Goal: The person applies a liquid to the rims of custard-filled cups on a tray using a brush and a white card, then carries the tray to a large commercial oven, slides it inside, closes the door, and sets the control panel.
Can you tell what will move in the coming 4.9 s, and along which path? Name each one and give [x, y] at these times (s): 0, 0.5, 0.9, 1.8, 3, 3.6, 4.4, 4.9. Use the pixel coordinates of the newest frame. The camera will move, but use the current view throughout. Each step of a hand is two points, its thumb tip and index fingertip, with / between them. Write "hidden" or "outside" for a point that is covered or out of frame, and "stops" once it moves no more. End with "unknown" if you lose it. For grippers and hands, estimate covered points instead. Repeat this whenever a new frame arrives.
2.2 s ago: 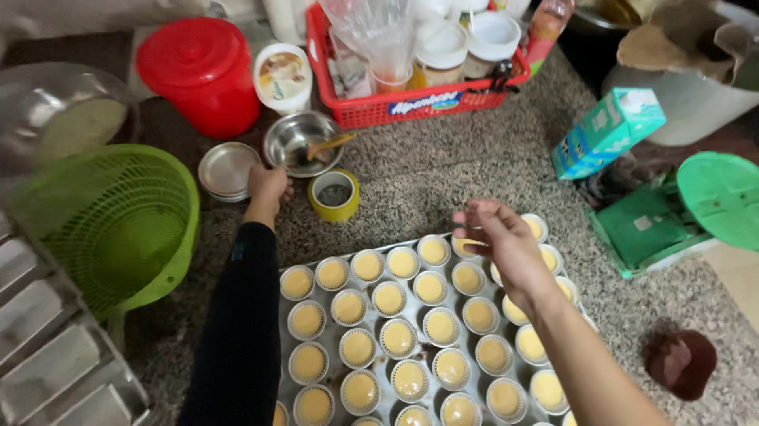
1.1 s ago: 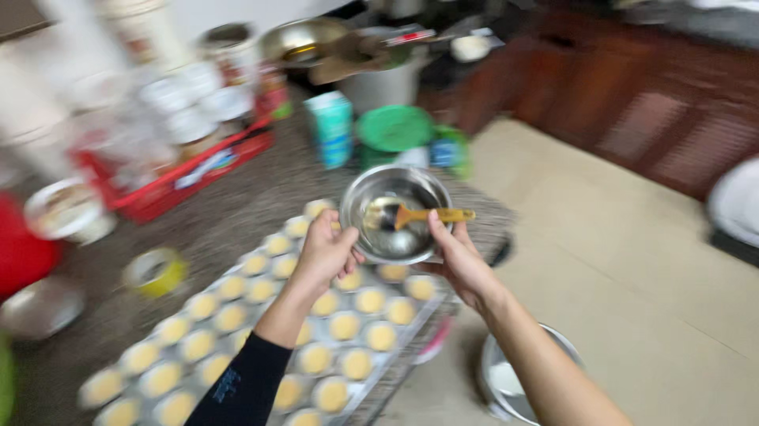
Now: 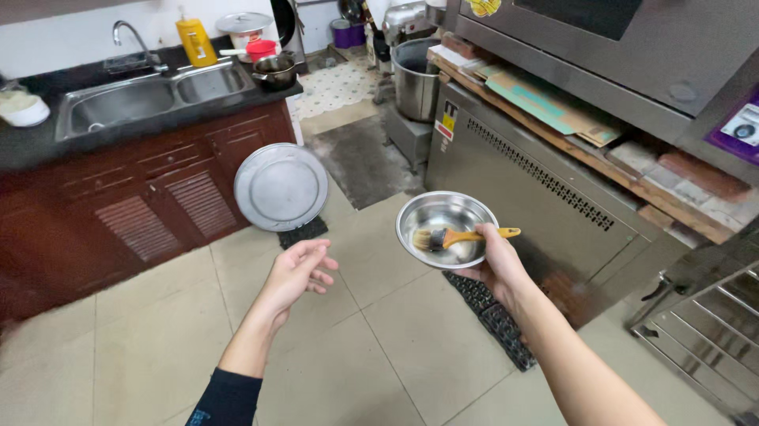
small steel bowl: [446, 230] [414, 88] [375, 30] outside outside outside outside outside
orange-handled pastry brush: [460, 237] [424, 91] [382, 32] outside outside outside outside outside
red plastic scoop: hidden hidden hidden hidden outside [375, 6] [379, 5] outside
left hand: [322, 248]/[330, 244] [344, 88]/[347, 91] [325, 35]/[328, 39] outside outside [371, 2]/[368, 5] [373, 6]/[374, 7] outside
right hand: [478, 226]/[463, 231] [434, 78]/[426, 89] [391, 22]/[386, 31] outside outside outside outside outside

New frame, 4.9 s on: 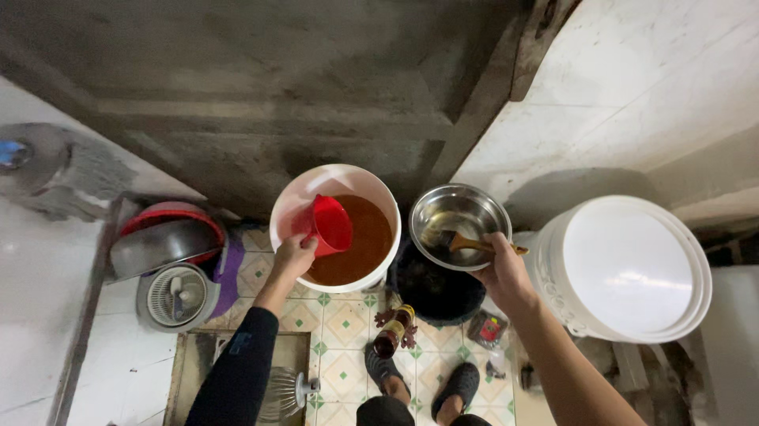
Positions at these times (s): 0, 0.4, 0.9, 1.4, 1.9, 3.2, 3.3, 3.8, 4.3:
small steel bowl: [459, 226] [448, 215] [436, 211] [436, 212] [440, 210] [438, 210] [437, 212] [408, 217] [394, 228]
orange-handled pastry brush: [471, 244] [462, 233] [449, 231] [449, 232] [453, 231] [449, 230] [449, 231] [420, 239] [403, 246]
red plastic scoop: [326, 225] [307, 202] [295, 174] [304, 165] [308, 165] [311, 190] [312, 183] [399, 160] [398, 200]
left hand: [316, 237]/[311, 240] [283, 224]/[291, 232] [257, 205]/[266, 199] [263, 190]/[270, 182] [264, 185]/[278, 182] [266, 213]/[281, 218] [261, 214]/[278, 214] [312, 210]/[319, 172] [348, 234]/[333, 192]
right hand: [488, 235]/[474, 235] [476, 223]/[465, 214] [464, 220]/[453, 218] [466, 219]/[465, 212] [468, 220]/[460, 212] [463, 222]/[451, 216] [462, 223]/[452, 215] [434, 233]/[424, 215] [409, 236]/[397, 232]

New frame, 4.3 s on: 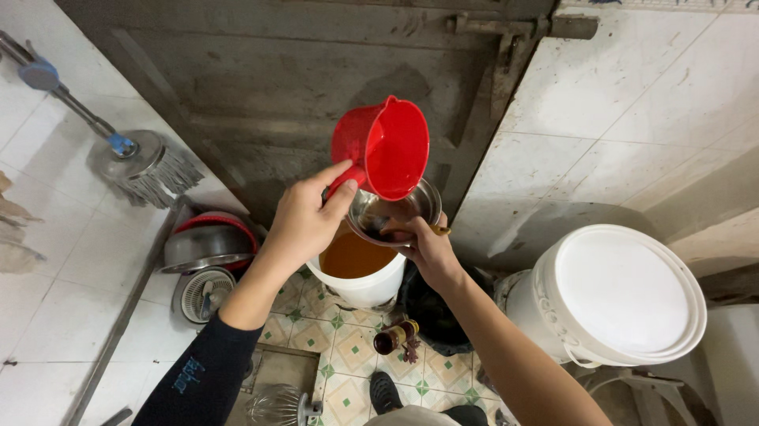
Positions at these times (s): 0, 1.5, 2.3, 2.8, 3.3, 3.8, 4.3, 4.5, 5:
small steel bowl: [395, 213] [390, 202] [395, 210] [446, 223] [519, 270] [659, 359] outside outside hidden
orange-handled pastry brush: [401, 228] [391, 219] [399, 228] [454, 243] [524, 293] [661, 386] outside outside hidden
red plastic scoop: [383, 147] [378, 122] [371, 141] [334, 176] [359, 258] [385, 273] hidden hidden hidden
left hand: [353, 185]/[347, 163] [355, 188]/[350, 151] [323, 175]/[342, 181] [317, 211]/[319, 199] [353, 266]/[340, 263] [504, 262]/[501, 243] outside outside unknown
right hand: [406, 220]/[397, 217] [402, 214]/[399, 202] [411, 223]/[406, 211] [466, 242]/[464, 233] [550, 295]/[537, 295] [708, 402]/[689, 392] outside outside unknown

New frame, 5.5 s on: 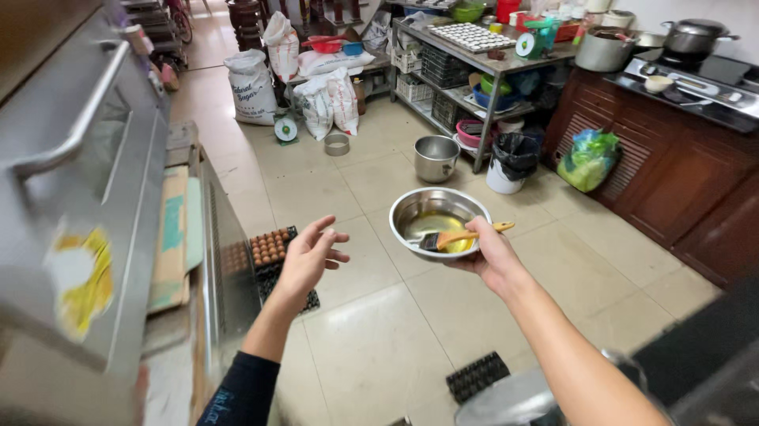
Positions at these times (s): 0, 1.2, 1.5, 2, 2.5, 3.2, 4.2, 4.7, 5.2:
small steel bowl: [440, 222] [386, 28] [386, 20] [401, 16] [406, 34] [409, 64] [409, 14] [437, 8] [459, 10]
orange-handled pastry brush: [454, 237] [394, 39] [393, 29] [405, 23] [408, 37] [409, 61] [411, 18] [437, 10] [457, 8]
white plastic scraper card: hidden hidden hidden hidden hidden hidden [390, 10] [417, 8] [439, 34]
left hand: [330, 232]/[332, 217] [322, 44]/[324, 47] [330, 33]/[333, 35] [365, 22]/[367, 25] [385, 39]/[387, 43] [410, 74]/[412, 76] [387, 9]/[389, 12] [413, 7]/[414, 8] [436, 33]/[437, 35]
right hand: [471, 223]/[457, 225] [402, 41]/[396, 47] [401, 33]/[396, 37] [412, 28]/[409, 32] [415, 46]/[413, 49] [414, 68]/[414, 73] [419, 26]/[417, 30] [447, 21]/[446, 25] [468, 21]/[465, 25]

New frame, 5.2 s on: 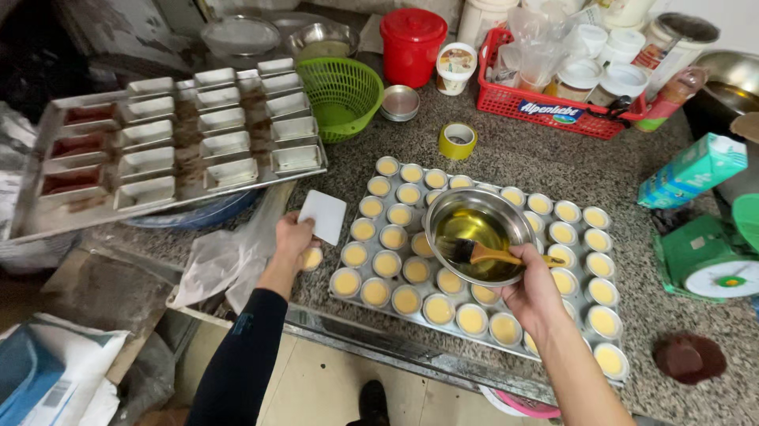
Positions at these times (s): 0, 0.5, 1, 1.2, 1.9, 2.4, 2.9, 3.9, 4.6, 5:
small steel bowl: [479, 235] [453, 214] [482, 214] [518, 232] outside [745, 422] [712, 387] [737, 396] stops
orange-handled pastry brush: [491, 253] [467, 228] [493, 232] [530, 250] outside outside [726, 408] [751, 403] stops
dark brown dish: [689, 357] [689, 357] [689, 357] [689, 357] [684, 353] [694, 317] [710, 311] stops
left hand: [311, 219]/[311, 214] [322, 247]/[325, 232] [402, 246]/[394, 226] [461, 214]/[463, 213] [675, 336]/[661, 312] [683, 316]/[663, 303] [688, 340]/[668, 349] [465, 258]/[460, 246] [397, 278]/[389, 250] [398, 276]/[387, 246]
right hand: [515, 246]/[495, 247] [486, 218]/[474, 221] [518, 222]/[501, 223] [554, 244]/[540, 243] outside outside [756, 408]/[745, 404] [557, 263]/[556, 257] [430, 283]/[436, 261] [429, 283]/[439, 266]

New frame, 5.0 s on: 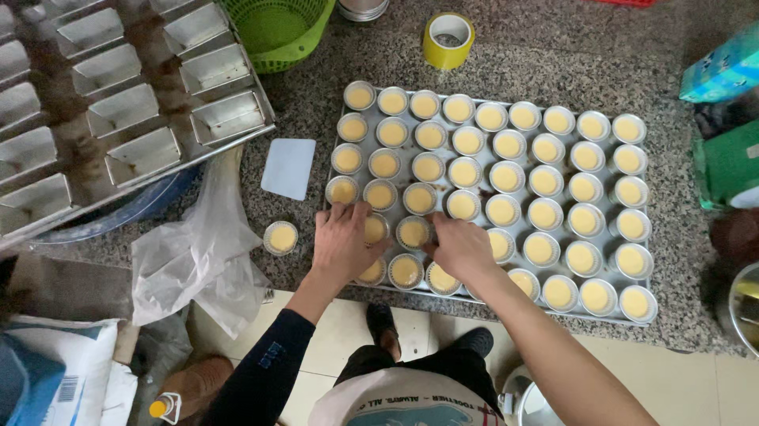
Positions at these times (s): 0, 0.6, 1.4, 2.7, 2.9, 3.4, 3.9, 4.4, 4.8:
custard-filled cup: [498, 245] [498, 245] [498, 245] hidden hidden [498, 243] [514, 247] [518, 247] hidden
custard-filled cup: [540, 248] [540, 248] hidden [551, 252] stops
left hand: [386, 245]/[369, 211] [408, 237]/[395, 216] [561, 263]/[582, 241] [529, 265]/[546, 238] [531, 265]/[547, 238] [475, 249]/[491, 226] [489, 257]/[507, 228] [473, 245]/[482, 221] [393, 236]/[393, 214]
right hand: [424, 247]/[434, 223] [462, 233]/[472, 220] [637, 274]/[652, 254] [617, 256]/[617, 246] [618, 257]/[617, 249] [601, 245]/[599, 237] [582, 249]/[581, 241] [554, 246]/[554, 234] [470, 253]/[474, 243]

